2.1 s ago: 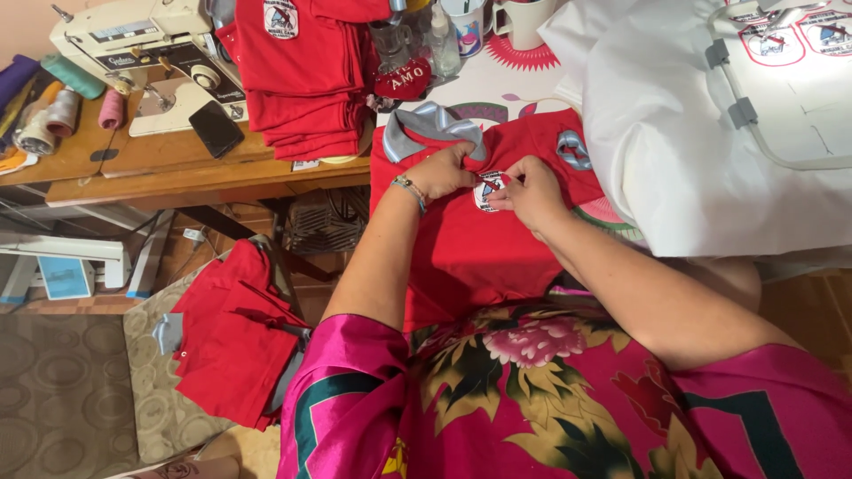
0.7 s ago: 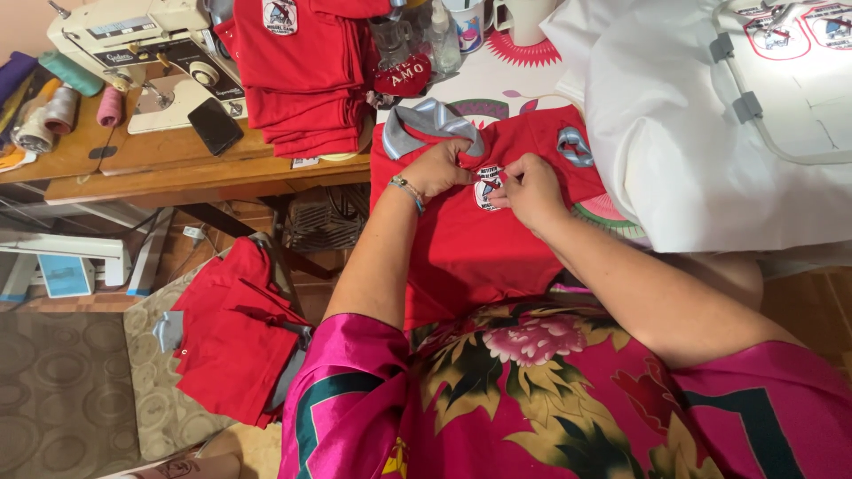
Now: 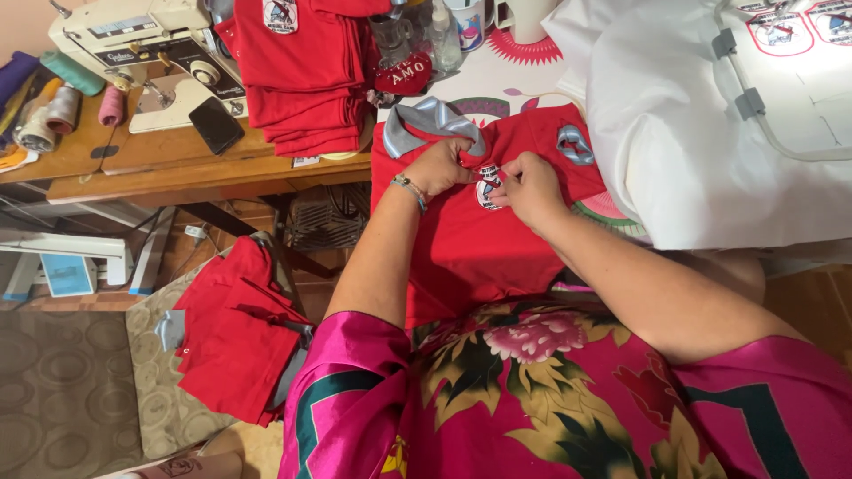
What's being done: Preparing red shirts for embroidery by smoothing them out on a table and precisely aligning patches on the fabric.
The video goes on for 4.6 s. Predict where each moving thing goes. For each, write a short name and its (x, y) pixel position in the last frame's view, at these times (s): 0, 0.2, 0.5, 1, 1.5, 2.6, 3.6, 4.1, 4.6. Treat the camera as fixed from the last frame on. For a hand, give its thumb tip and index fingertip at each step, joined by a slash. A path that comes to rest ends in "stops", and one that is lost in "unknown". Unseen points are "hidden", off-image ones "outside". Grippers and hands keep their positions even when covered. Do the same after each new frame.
small metal pin: hidden hidden hidden hidden hidden (396, 57) (523, 152) hidden hidden
left hand: (485, 182)/(482, 160) (483, 181)/(481, 158) (485, 176)/(480, 152) (492, 185)/(487, 149) (490, 190)/(486, 149) (489, 190)/(466, 172) (488, 193)/(483, 157) stops
right hand: (511, 177)/(506, 170) (509, 178)/(505, 171) (514, 179)/(509, 168) (523, 179)/(515, 162) (501, 51)/(497, 34) (398, 56)/(397, 57) (540, 148)/(535, 143) (561, 262)/(552, 258) (741, 466)/(718, 470)

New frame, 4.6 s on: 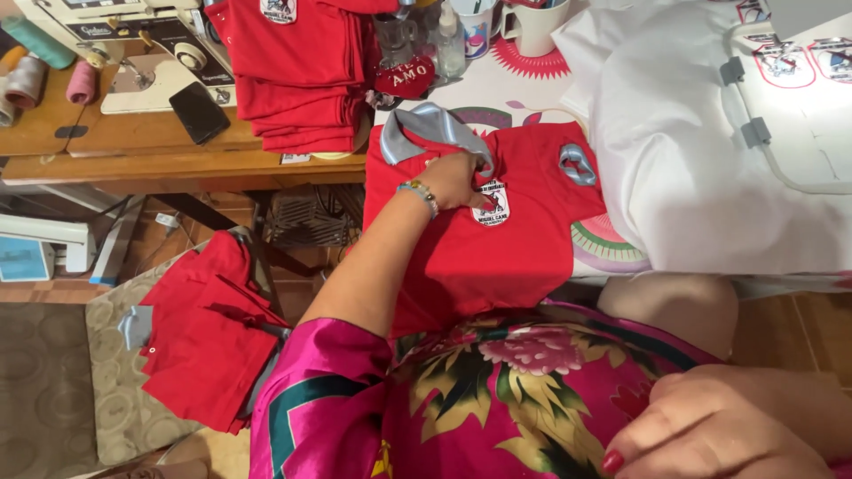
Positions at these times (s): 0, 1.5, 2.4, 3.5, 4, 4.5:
left hand: (485, 206)/(483, 170) (489, 210)/(480, 171) (487, 207)/(477, 172) (475, 205)/(472, 188) (467, 210)/(470, 193) (473, 211)/(471, 196)
right hand: outside (520, 211)/(514, 206) (512, 213)/(508, 208) (516, 211)/(509, 205) (517, 211)/(509, 205) (504, 217)/(501, 209)

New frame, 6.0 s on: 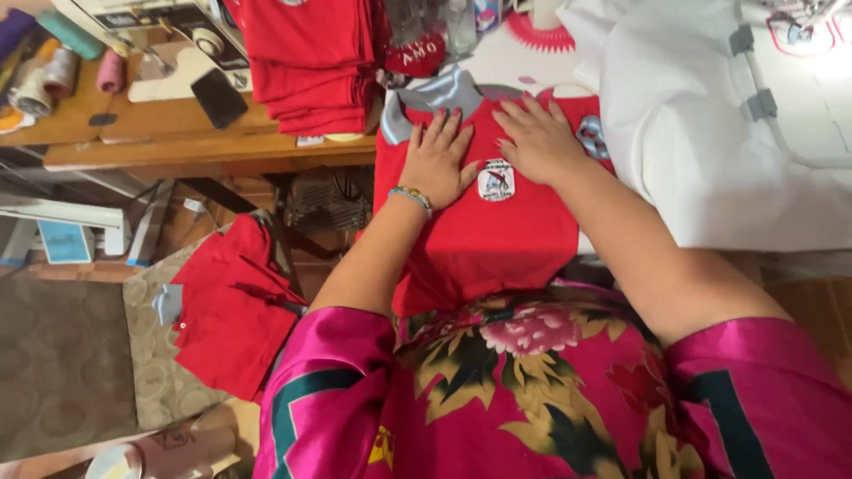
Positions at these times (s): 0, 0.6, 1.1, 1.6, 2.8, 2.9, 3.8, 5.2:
red polo shirt with grey collar: (482, 213) (483, 200) (486, 207) (482, 212) (443, 235) (413, 226) (195, 319) hidden
left hand: (481, 164)/(471, 128) (509, 252)/(498, 204) (342, 264)/(338, 255) (378, 274)/(382, 275) (147, 242)/(104, 224) (175, 244)/(116, 218) (121, 344)/(101, 340) unknown
right hand: (501, 143)/(497, 114) (506, 214)/(494, 181) (567, 298)/(551, 300) (553, 288)/(545, 286) outside/(659, 16) (589, 81)/(592, 60) (242, 249)/(201, 197) unknown

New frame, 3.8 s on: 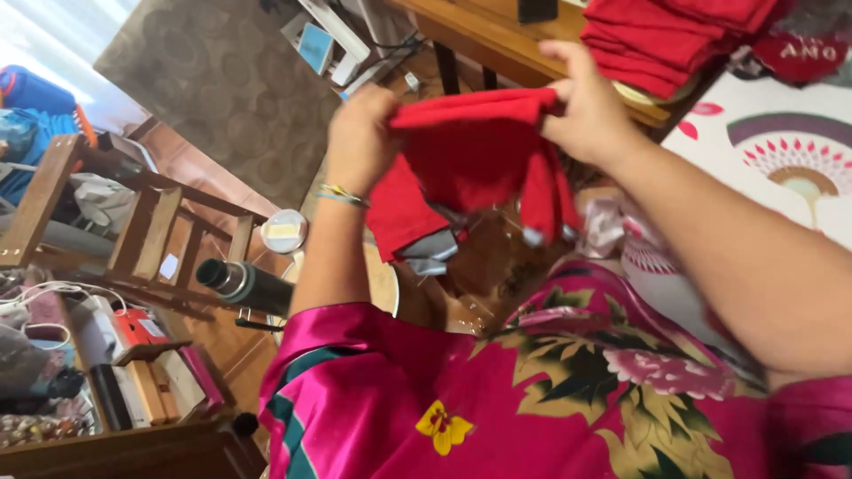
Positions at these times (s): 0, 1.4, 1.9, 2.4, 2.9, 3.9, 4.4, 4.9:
red polo shirt with grey collar: (399, 213) (399, 213) (399, 213) (399, 213) (401, 159) hidden outside outside

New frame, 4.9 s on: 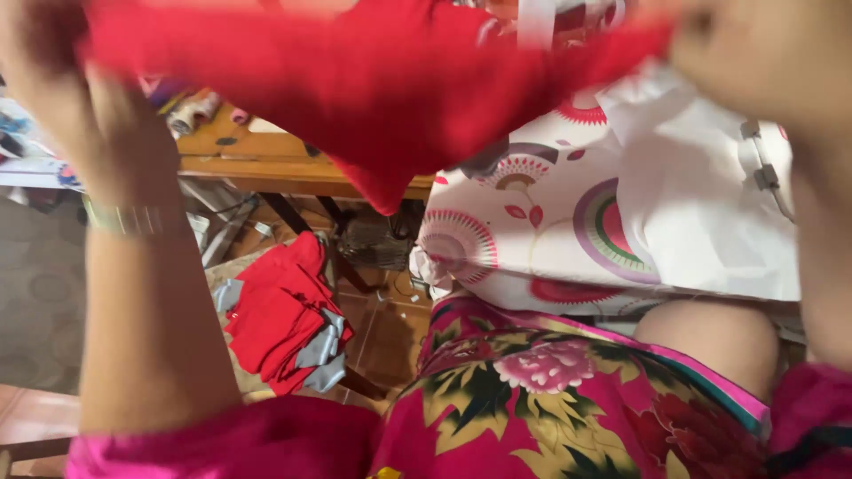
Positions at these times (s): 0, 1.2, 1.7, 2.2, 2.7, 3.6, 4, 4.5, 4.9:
red polo shirt with grey collar: (386, 87) (517, 242) (516, 243) (516, 246) (517, 245) (524, 241) (520, 237) stops
right hand: (715, 104)/(672, 94) (513, 186)/(509, 175) (504, 187)/(511, 185) (508, 191)/(512, 188) (530, 171)/(527, 159) (551, 193)/(553, 170) (557, 191)/(568, 163) (550, 190)/(560, 161) (547, 242)/(547, 206)

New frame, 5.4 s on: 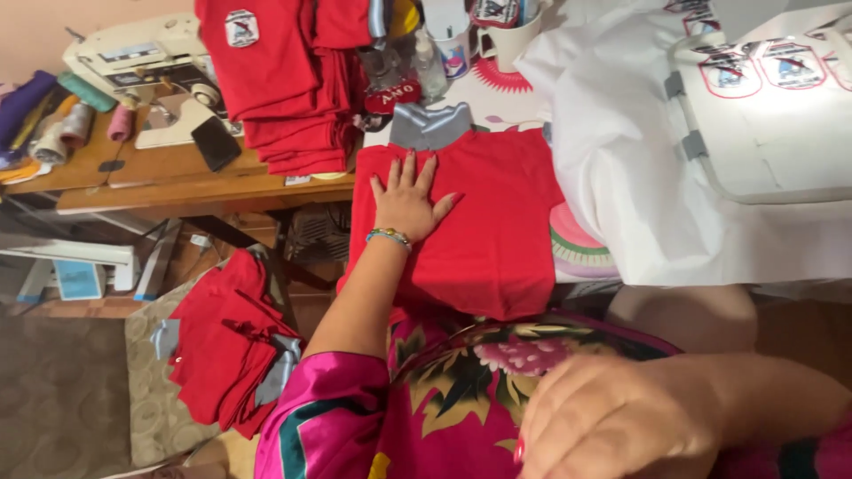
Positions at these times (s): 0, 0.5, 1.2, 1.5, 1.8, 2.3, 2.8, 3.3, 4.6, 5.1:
white embroidered patch: hidden hidden outside outside outside outside (492, 74) (480, 170) (466, 183) (469, 184)
left hand: (459, 192)/(434, 155) (462, 191)/(437, 155) (479, 62)/(478, 61) (477, 11)/(478, 18) (479, 14)/(480, 19) (488, 0)/(488, 5) (437, 120)/(439, 109) (484, 187)/(485, 184) (417, 213)/(416, 190) (427, 363)/(498, 355)
right hand: outside outside (514, 243)/(512, 237) (514, 232)/(514, 232) (515, 235)/(513, 234) (513, 238)/(516, 238) (525, 226)/(519, 222) (542, 208)/(540, 207) (525, 354)/(487, 347) (487, 208)/(472, 187)

